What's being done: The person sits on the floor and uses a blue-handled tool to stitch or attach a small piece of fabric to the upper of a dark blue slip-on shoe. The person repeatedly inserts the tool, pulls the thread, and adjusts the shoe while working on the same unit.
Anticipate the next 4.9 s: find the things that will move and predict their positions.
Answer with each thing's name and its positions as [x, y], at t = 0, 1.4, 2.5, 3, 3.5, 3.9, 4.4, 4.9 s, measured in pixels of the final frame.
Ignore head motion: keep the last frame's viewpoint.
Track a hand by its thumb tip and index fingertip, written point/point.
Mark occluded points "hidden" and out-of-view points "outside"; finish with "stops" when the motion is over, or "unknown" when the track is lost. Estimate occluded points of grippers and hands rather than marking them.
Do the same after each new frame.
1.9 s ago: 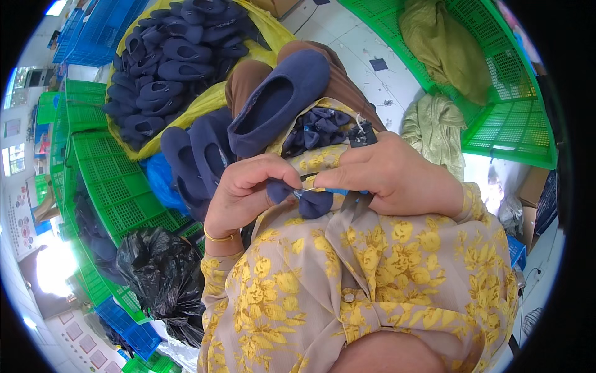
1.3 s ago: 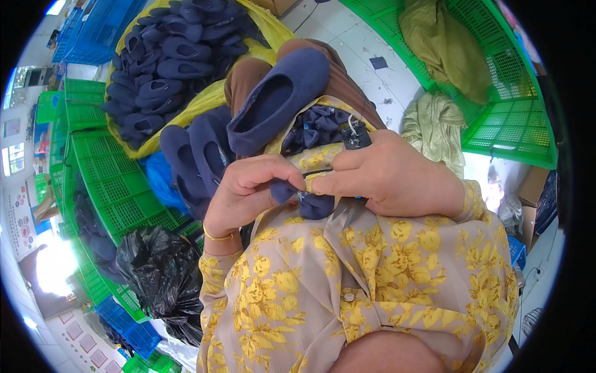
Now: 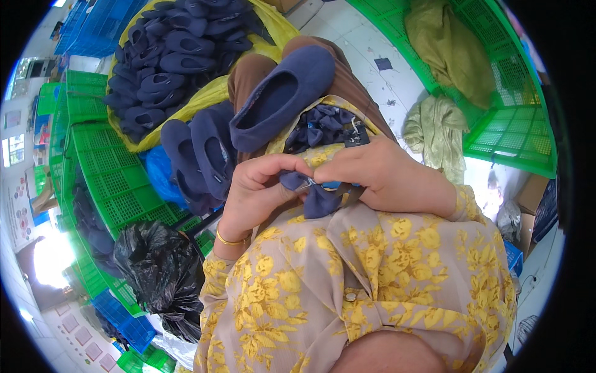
small dark blue fabric bow: [309, 187] [319, 181] [304, 166] [301, 158] [304, 124] [317, 104] [311, 78] [306, 80]
black thread snips: [354, 160] [353, 168] [332, 160] [482, 34] [525, 63] [365, 109] [342, 77] [340, 78]
sewing needle with thread: [308, 183] [318, 175] hidden hidden hidden hidden hidden hidden
left hand: [303, 183]/[309, 170] [310, 177]/[315, 167] [310, 162]/[313, 153] [292, 151]/[294, 156] [299, 118]/[299, 127] [311, 93]/[313, 103] [286, 89]/[293, 88] [289, 88]/[297, 88]
right hand: [350, 185]/[318, 179] [351, 173]/[327, 168] [330, 168]/[302, 160] [491, 27]/[476, 9] [498, 45]/[500, 30] [347, 113]/[333, 91] [320, 82]/[322, 79] [316, 84]/[317, 77]

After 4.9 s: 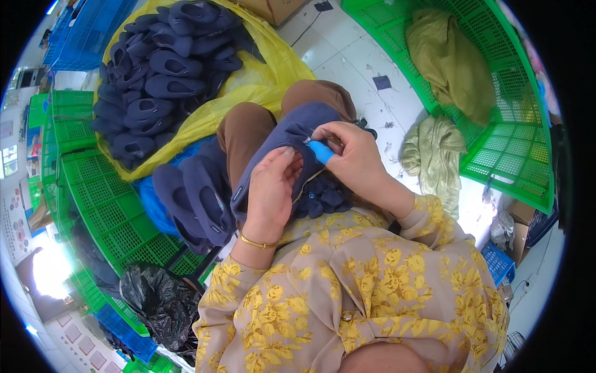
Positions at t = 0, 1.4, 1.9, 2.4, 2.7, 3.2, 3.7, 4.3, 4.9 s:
dark blue slip-on shoe: [277, 149] [278, 145] [278, 147] [277, 147] [276, 147] [277, 147] [277, 148] [277, 150] [264, 158]
small dark blue fabric bow: [306, 140] [304, 148] [303, 155] [301, 156] [300, 156] [301, 158] [301, 160] [307, 166] [279, 173]
black thread snips: [345, 140] [350, 144] [352, 150] [349, 153] [345, 153] [340, 153] [339, 155] [338, 144] [472, 67]
sewing needle with thread: hidden [317, 143] [313, 152] [311, 154] [309, 153] [306, 154] hidden hidden hidden
left hand: [288, 150]/[297, 147] [300, 149]/[297, 157] [297, 157]/[301, 152] [295, 158]/[297, 155] [292, 159]/[297, 151] [292, 162]/[298, 157] [293, 163]/[303, 153] [308, 166]/[315, 163] [277, 172]/[282, 156]
right hand: [318, 147]/[319, 136] [330, 149]/[330, 137] [336, 170]/[323, 157] [337, 168]/[320, 156] [329, 168]/[320, 158] [324, 166]/[316, 155] [329, 169]/[317, 155] [320, 157]/[312, 144] [478, 59]/[461, 37]

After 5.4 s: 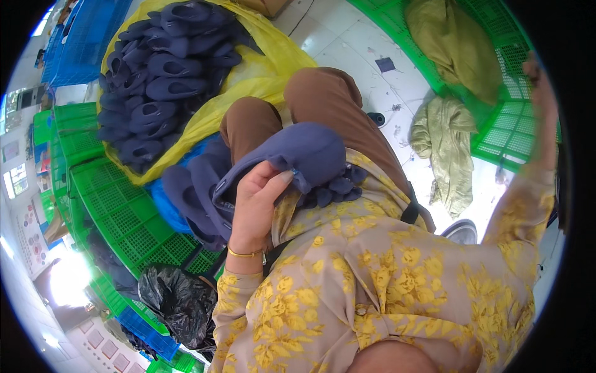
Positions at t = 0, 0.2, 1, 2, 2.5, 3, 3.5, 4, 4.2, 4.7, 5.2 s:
dark blue slip-on shoe: [277, 157] [280, 156] [280, 157] [274, 158] [271, 158] [269, 156] [264, 161] [258, 169] [251, 178] [234, 165] [260, 157]
small dark blue fabric bow: [292, 173] [295, 173] [299, 172] [308, 170] [314, 163] [314, 158] [305, 159] [293, 169] [285, 175] [267, 189] [287, 195]
black thread snips: [414, 100] [382, 127] [339, 165] [328, 157] [340, 143] [339, 137] [321, 139] [302, 145] [276, 148] hidden hidden
left hand: [289, 172]/[298, 157] [290, 172]/[299, 159] [295, 172]/[302, 160] [308, 173]/[301, 172] [300, 166]/[302, 165] [305, 158]/[309, 157] [302, 160]/[305, 159] [305, 164]/[308, 155] [299, 163]/[301, 158] [262, 198]/[239, 194] [280, 204]/[272, 190]

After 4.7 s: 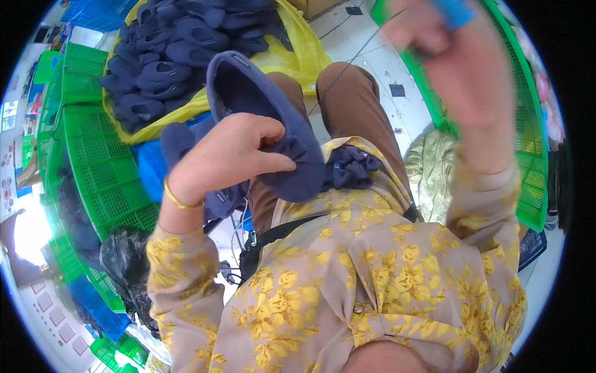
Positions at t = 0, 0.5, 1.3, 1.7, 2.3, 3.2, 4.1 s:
dark blue slip-on shoe: [267, 122] [282, 130] [286, 135] [288, 138] [290, 138] [293, 137] [289, 141]
small dark blue fabric bow: [294, 155] [300, 174] [291, 185] [292, 188] stops
black thread snips: hidden hidden [325, 160] [324, 168] [322, 174] [311, 178] [323, 157]
sewing needle with thread: hidden hidden [296, 179] [298, 184] [296, 187] hidden [294, 162]
left hand: [286, 163]/[264, 154] [290, 182]/[286, 166] [285, 189]/[281, 180] [286, 193]/[282, 184] stops

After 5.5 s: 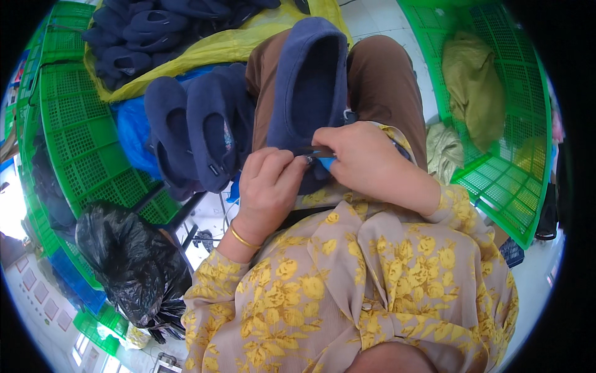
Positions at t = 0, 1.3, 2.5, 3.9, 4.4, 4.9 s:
black thread snips: [325, 145] [319, 138] [341, 153] [345, 157] [346, 159] [335, 164]
right hand: [331, 159]/[325, 150] [301, 142]/[290, 134] [338, 169]/[333, 160] [333, 169]/[324, 157] [337, 171]/[321, 156] [330, 176]/[325, 160]

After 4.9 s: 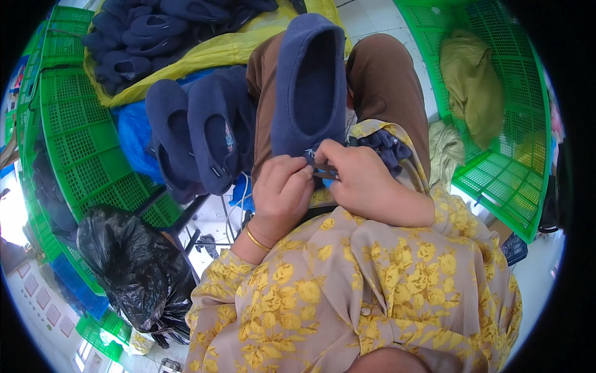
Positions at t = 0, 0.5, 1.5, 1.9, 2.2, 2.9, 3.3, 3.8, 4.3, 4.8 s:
black thread snips: [335, 165] [331, 162] [324, 157] [338, 159] [338, 160] [337, 157] [348, 158] [338, 161] [329, 145] [311, 130]
sewing needle with thread: hidden hidden hidden [313, 153] [312, 154] [308, 153] [313, 157] [315, 157] [291, 148] hidden
right hand: [330, 177]/[325, 161] [327, 170]/[320, 158] [324, 166]/[319, 156] [326, 168]/[319, 158] [327, 170]/[320, 159] [320, 164]/[314, 153] [344, 172]/[331, 161] [339, 169]/[331, 155] [319, 164]/[307, 144] [306, 143]/[290, 134]

